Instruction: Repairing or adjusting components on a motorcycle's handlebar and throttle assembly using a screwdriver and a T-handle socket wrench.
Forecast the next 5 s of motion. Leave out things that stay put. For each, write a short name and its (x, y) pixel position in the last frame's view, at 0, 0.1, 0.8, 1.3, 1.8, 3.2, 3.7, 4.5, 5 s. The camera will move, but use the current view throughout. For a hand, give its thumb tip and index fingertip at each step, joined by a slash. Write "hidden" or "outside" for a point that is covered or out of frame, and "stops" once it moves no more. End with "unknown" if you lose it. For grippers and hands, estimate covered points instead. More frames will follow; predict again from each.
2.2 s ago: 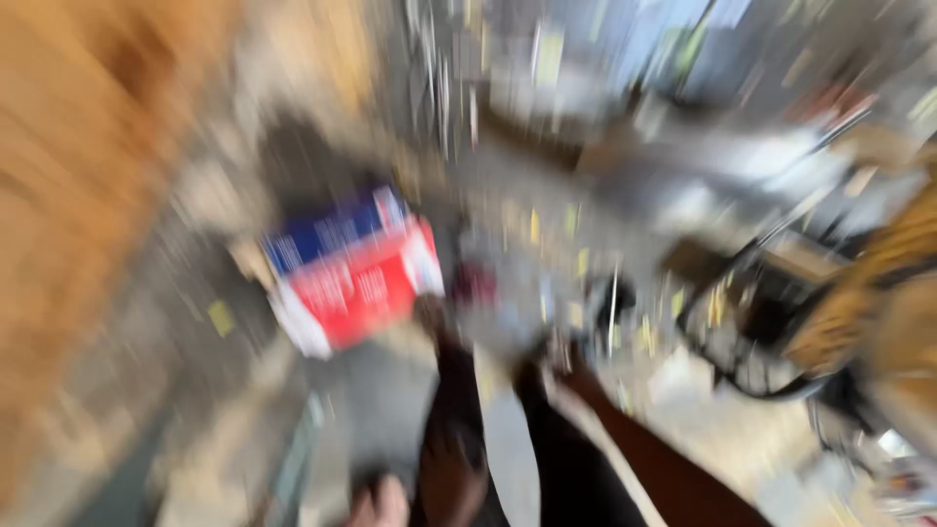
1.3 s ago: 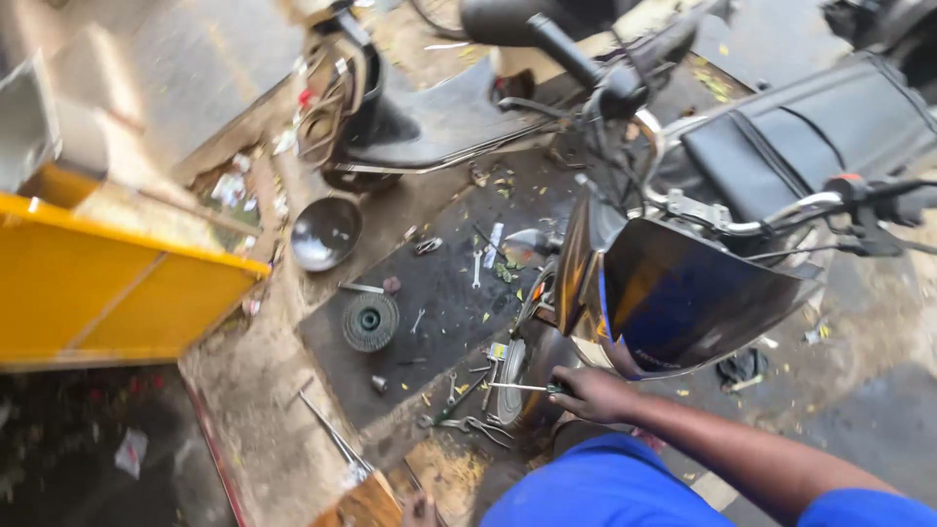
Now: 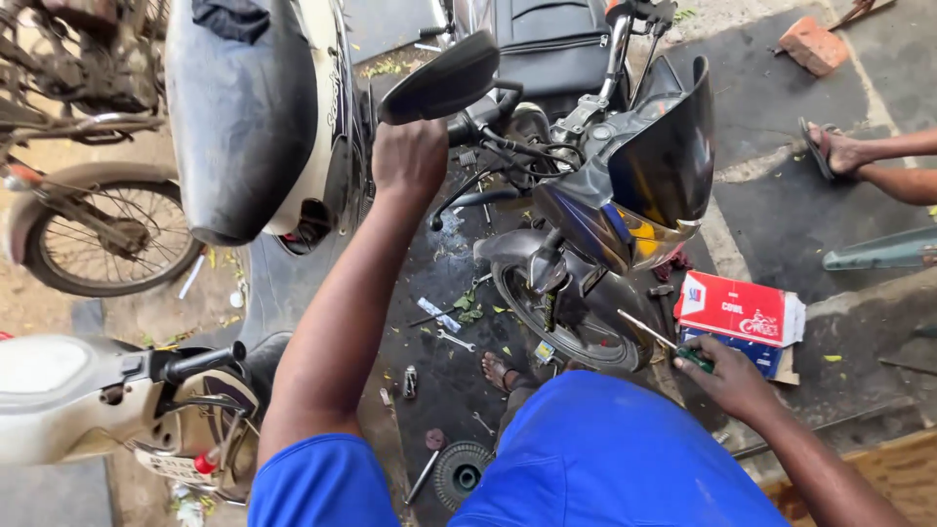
green-handled screwdriver: (678, 350) (675, 354) (615, 284) (551, 199) (540, 178) (533, 186) (534, 183) (547, 179) (534, 181)
left hand: (428, 134)/(427, 127) (429, 137)/(427, 134) (462, 155)/(459, 94) (499, 153)/(487, 100) (499, 148)/(496, 87) (481, 144)/(474, 98) (482, 154)/(486, 87) (479, 141)/(502, 81) (494, 149)/(503, 90)
right hand: (679, 363)/(687, 351) (675, 362)/(683, 349) (614, 299)/(621, 286) (548, 205)/(551, 196) (538, 188)/(542, 184) (549, 198)/(541, 186) (551, 194)/(547, 194) (564, 197)/(564, 196) (552, 198)/(544, 206)

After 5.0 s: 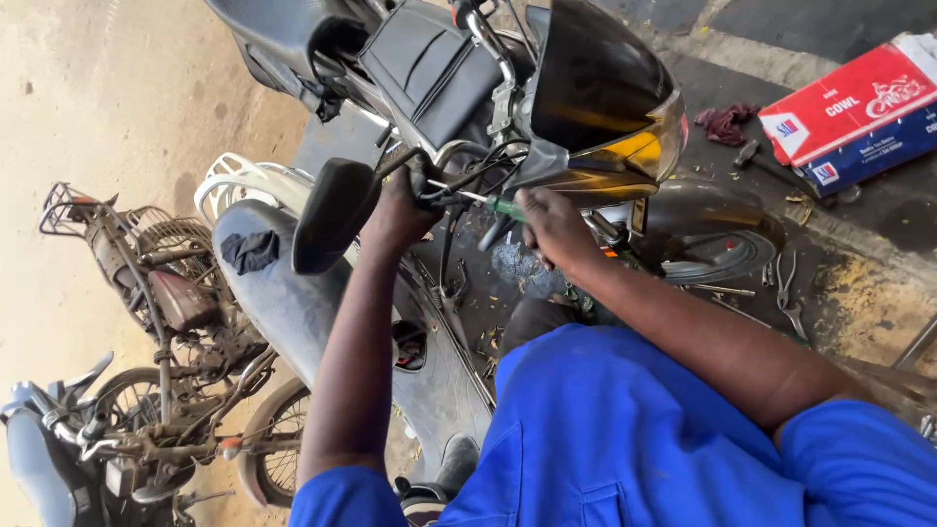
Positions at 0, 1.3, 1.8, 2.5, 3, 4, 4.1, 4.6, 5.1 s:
left hand: (444, 205)/(416, 161) (434, 200)/(434, 168) (435, 205)/(431, 170) (437, 206)/(428, 172) (437, 206)/(426, 170) (439, 204)/(427, 167) (440, 204)/(428, 166) (438, 205)/(430, 173) (443, 206)/(434, 177)
right hand: (514, 203)/(516, 211) (527, 200)/(530, 200) (525, 199)/(528, 199) (523, 197)/(529, 201) (524, 191)/(532, 192) (529, 189)/(534, 196) (518, 196)/(539, 185) (528, 190)/(540, 187) (531, 194)/(544, 187)

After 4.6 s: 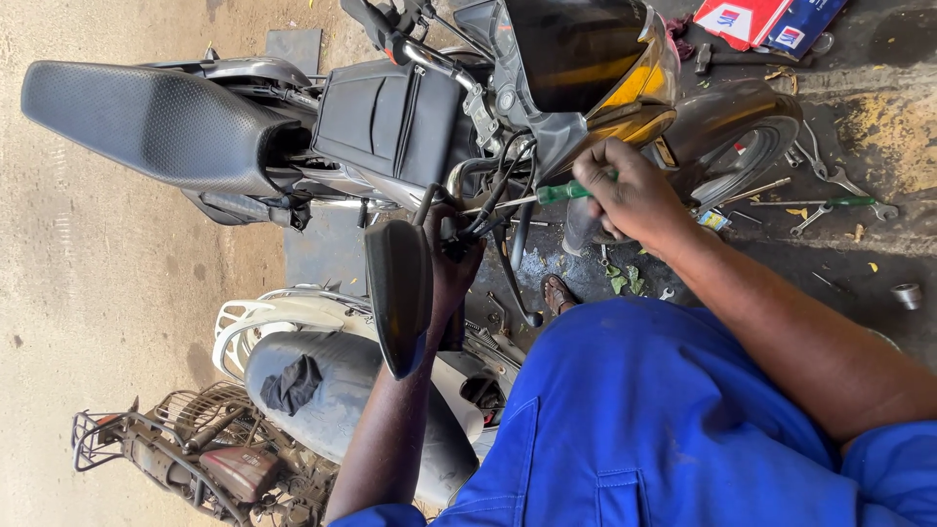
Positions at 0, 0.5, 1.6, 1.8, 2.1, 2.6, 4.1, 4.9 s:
right hand: (574, 175)/(580, 168) (576, 179)/(581, 167) (576, 196)/(582, 171) (581, 188)/(589, 170) (582, 183)/(589, 169) (589, 172)/(587, 178) (588, 171)/(587, 174) (574, 185)/(581, 173)

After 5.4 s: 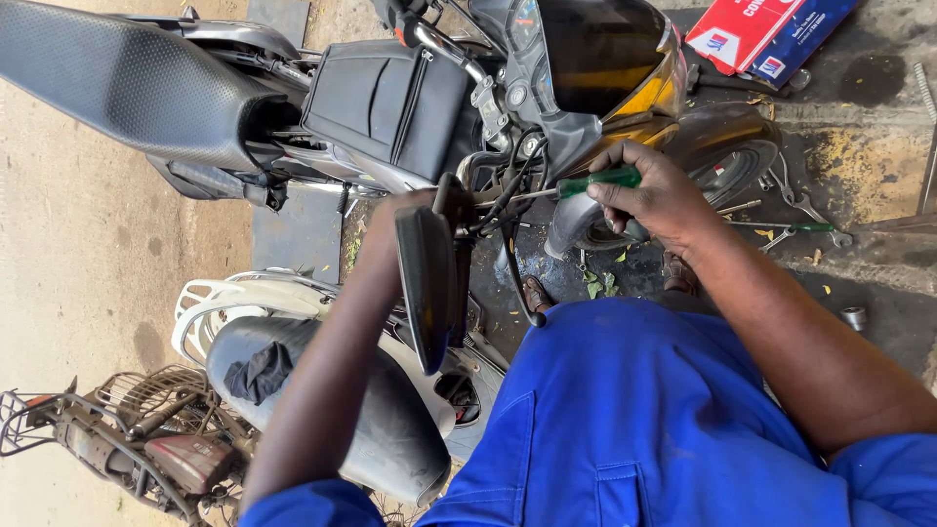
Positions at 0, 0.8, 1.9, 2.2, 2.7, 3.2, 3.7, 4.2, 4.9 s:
green-handled screwdriver: (559, 189) (561, 192) (596, 214) (603, 238) (551, 230) (548, 242) (549, 251) (540, 256) (557, 243)
left hand: (452, 219)/(461, 210) (458, 217)/(465, 200) (473, 208)/(467, 196) (479, 202)/(480, 197) (430, 217)/(435, 200) (419, 223)/(419, 205) (418, 225)/(418, 209) (437, 218)/(444, 200) (456, 266)/(472, 260)
right hand: (592, 184)/(595, 175) (597, 179)/(599, 177) (640, 213)/(634, 205) (642, 229)/(636, 228) (584, 227)/(581, 224) (577, 258)/(580, 242) (579, 265)/(577, 253) (540, 272)/(528, 265) (568, 257)/(562, 241)

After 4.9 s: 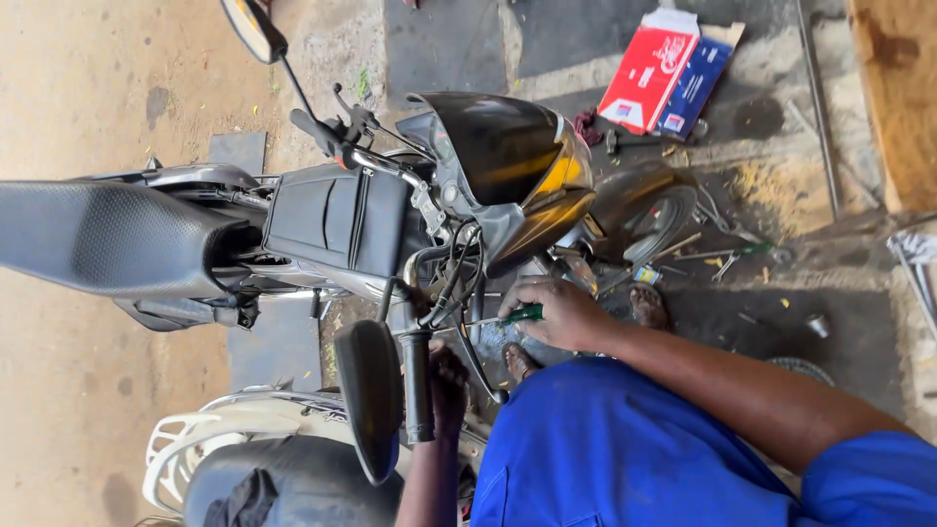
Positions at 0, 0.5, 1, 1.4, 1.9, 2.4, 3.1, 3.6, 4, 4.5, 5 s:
left hand: (422, 352)/(437, 344) (443, 329)/(447, 324) (454, 327)/(468, 317) (449, 323)/(474, 316) (460, 333)/(470, 313) (453, 332)/(471, 320) (456, 341)/(464, 323) (444, 335)/(456, 334) (447, 331)/(465, 326) stops
right hand: (518, 328)/(509, 314) (535, 294)/(529, 306) (534, 291)/(530, 305) (535, 298)/(531, 302) (538, 296)/(539, 291) (530, 317)/(523, 312) (528, 322)/(520, 317) (528, 318)/(520, 314) (537, 310)/(531, 313) (539, 305)/(531, 312) (535, 321)/(527, 316)

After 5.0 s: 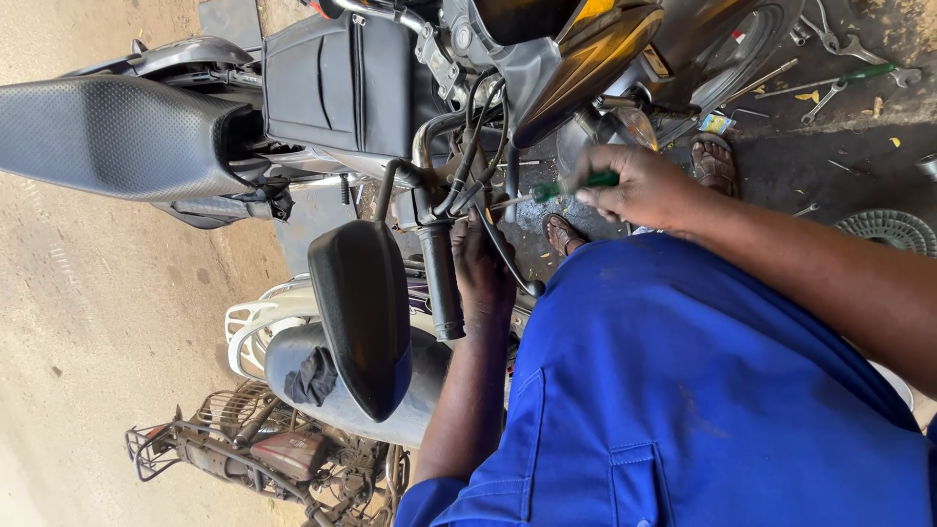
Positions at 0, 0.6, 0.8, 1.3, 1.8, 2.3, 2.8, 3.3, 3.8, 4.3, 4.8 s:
green-handled screwdriver: (534, 195) (537, 201) (536, 191) (541, 200) (540, 192) (543, 195) (548, 201) (546, 193) (551, 200) (573, 197) (602, 185)
right hand: (578, 196)/(568, 189) (586, 183)/(588, 199) (573, 184)/(569, 182) (583, 179)/(575, 188) (586, 184)/(576, 185) (578, 186)/(568, 187) (581, 181)/(569, 181) (578, 181)/(572, 168) (582, 186)/(572, 181) (605, 197)/(596, 186) (627, 192)/(619, 180)

